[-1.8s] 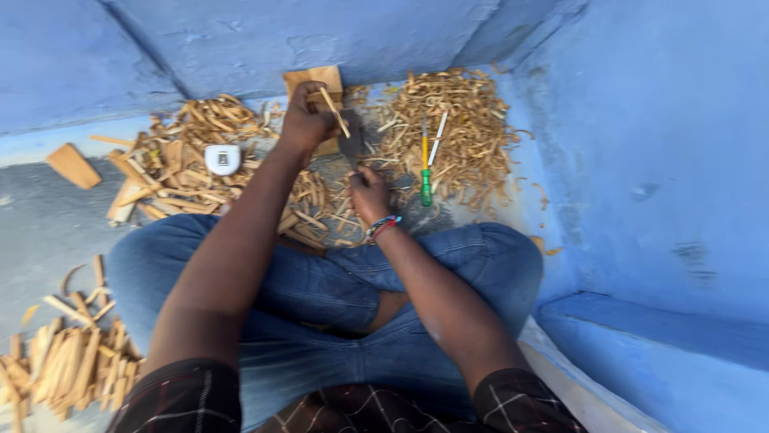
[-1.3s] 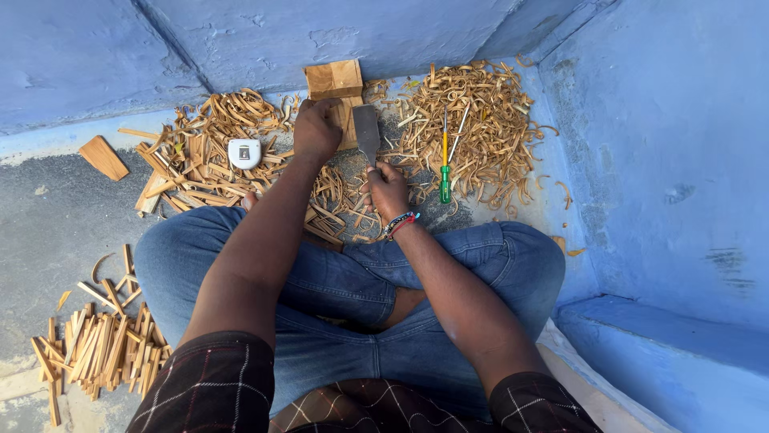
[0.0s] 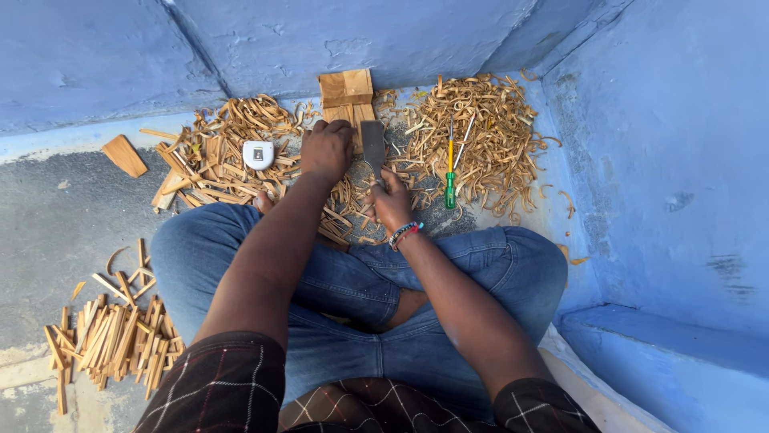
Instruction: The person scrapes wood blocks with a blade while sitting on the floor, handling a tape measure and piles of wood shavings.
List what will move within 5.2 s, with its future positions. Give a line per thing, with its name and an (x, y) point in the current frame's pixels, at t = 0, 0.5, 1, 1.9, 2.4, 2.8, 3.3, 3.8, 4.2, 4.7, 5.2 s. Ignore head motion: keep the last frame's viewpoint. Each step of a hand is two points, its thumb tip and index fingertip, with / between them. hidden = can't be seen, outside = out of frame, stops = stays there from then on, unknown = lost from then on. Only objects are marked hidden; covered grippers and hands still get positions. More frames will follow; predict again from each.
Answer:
wide flat metal chisel: (375, 158) (365, 165) (365, 152) (387, 151) (375, 170) (370, 171) (363, 149) (364, 146) (364, 144) (363, 132) (401, 110)
left hand: (351, 146)/(352, 131) (344, 147)/(353, 125) (346, 129)/(351, 112) (345, 143)/(359, 132) (344, 141)/(353, 128) (347, 140)/(355, 130) (350, 141)/(355, 121) (359, 152)/(356, 126) (358, 148)/(356, 127) (358, 144)/(357, 126) (335, 141)/(337, 113)
right hand: (373, 184)/(374, 173) (367, 192)/(369, 179) (367, 173)/(371, 163) (381, 172)/(385, 166) (376, 195)/(374, 189) (372, 196)/(375, 188) (360, 171)/(362, 164) (364, 176)/(361, 166) (362, 174)/(355, 163) (360, 166)/(353, 160) (389, 151)/(384, 146)

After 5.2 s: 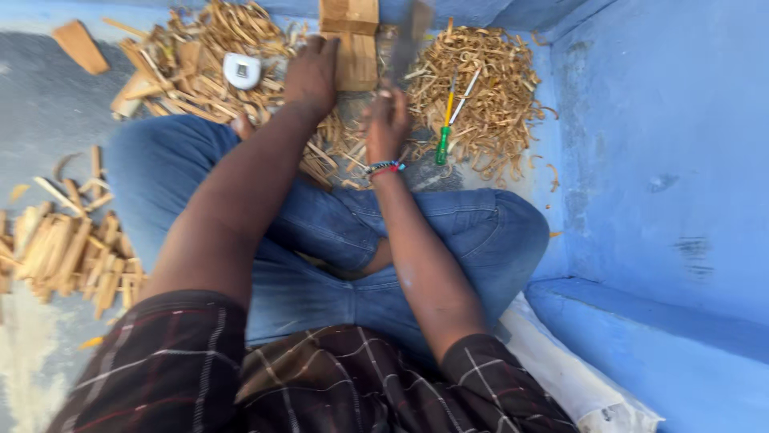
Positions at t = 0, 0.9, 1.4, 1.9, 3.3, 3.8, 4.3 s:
wide flat metal chisel: (402, 54) (359, 123) (356, 99) (357, 82) (405, 87) (395, 85) (430, 92)
thin wooden stick: hidden hidden hidden (349, 55) (369, 80) hidden hidden
left hand: (327, 77)/(333, 45) (336, 84)/(347, 74) (343, 81)/(350, 73) (351, 107)/(355, 86) (350, 84)/(358, 76) (332, 131)/(348, 80) (345, 174)/(353, 129)
right hand: (383, 98)/(378, 92) (362, 147)/(356, 146) (354, 118)/(348, 117) (356, 110)/(346, 112) (388, 106)/(384, 107) (378, 113)/(378, 115) (401, 107)/(391, 114)

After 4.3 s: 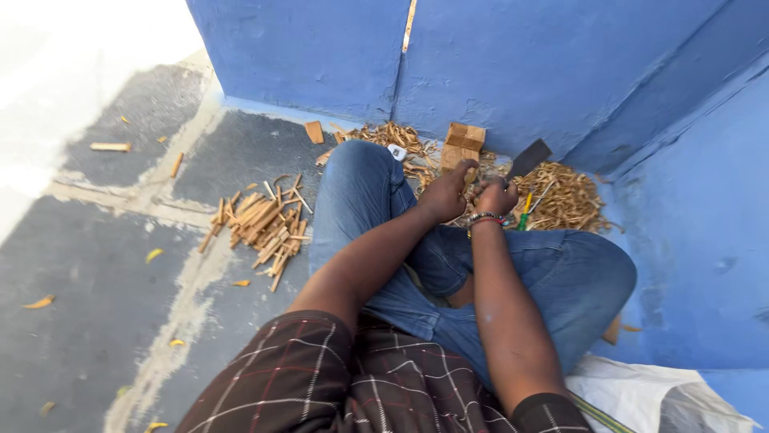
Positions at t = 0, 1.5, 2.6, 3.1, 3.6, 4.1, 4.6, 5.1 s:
wide flat metal chisel: (521, 166) (480, 193) (474, 199) (476, 196) (471, 204) (472, 200) (460, 200) (473, 190)
thin wooden stick: hidden hidden hidden hidden (483, 170) (438, 191) hidden hidden
left hand: (458, 196)/(471, 165) (438, 193)/(437, 183) (438, 195)/(438, 188) (442, 188)/(443, 174) (481, 168)/(485, 157) (444, 189)/(444, 189) (441, 194)/(440, 191) (461, 203)/(463, 196)
right hand: (499, 174)/(491, 178) (465, 206)/(470, 204) (461, 210)/(465, 212) (463, 204)/(464, 208) (459, 216)/(465, 215) (447, 207)/(465, 204) (450, 211)/(456, 210) (517, 207)/(523, 201)

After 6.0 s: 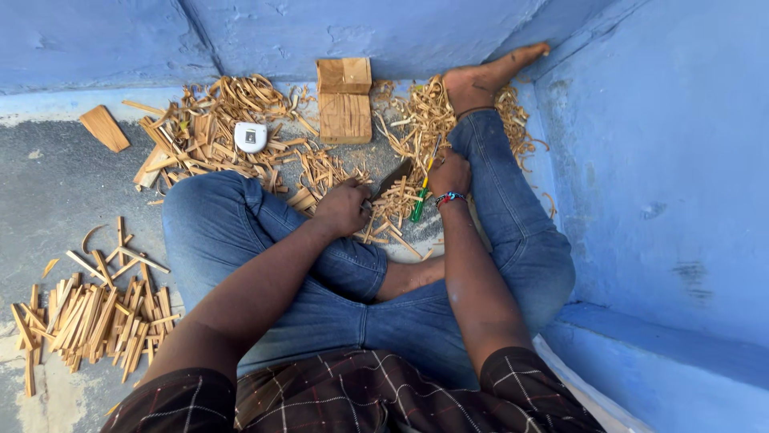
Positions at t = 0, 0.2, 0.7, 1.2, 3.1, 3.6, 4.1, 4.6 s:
wide flat metal chisel: (387, 182) (383, 183) (372, 189) (372, 189) hidden (448, 134) (407, 134) (419, 122)
white pencil: hidden hidden (398, 135) hidden hidden hidden (384, 122) hidden
left hand: (366, 212)/(368, 196) (367, 203)/(366, 193) (317, 143)/(316, 122) (336, 147)/(333, 122) (360, 155)/(354, 140) (365, 213)/(358, 194) (339, 155)/(344, 117) (324, 130)/(326, 100)
right hand: (437, 156)/(440, 152) (438, 150)/(438, 150) (422, 146)/(423, 137) (412, 154)/(409, 140) unknown

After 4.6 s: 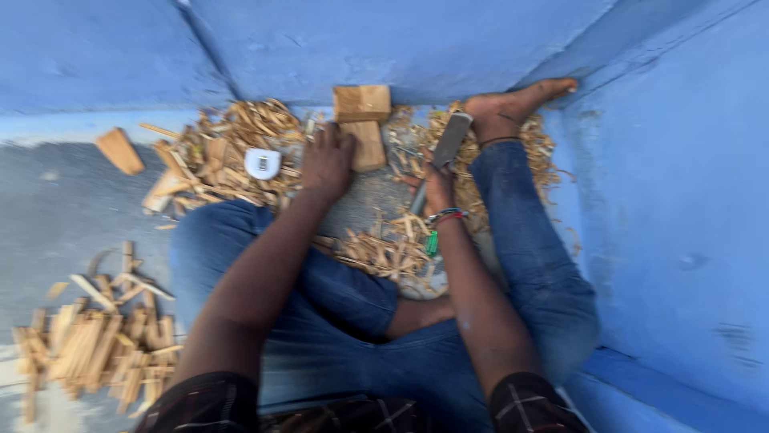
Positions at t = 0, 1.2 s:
flat wooden block: (361, 146) (382, 178)
left hand: (346, 162)/(349, 132) (352, 165)/(366, 153)
right hand: (426, 161)/(422, 148) (404, 176)/(410, 164)

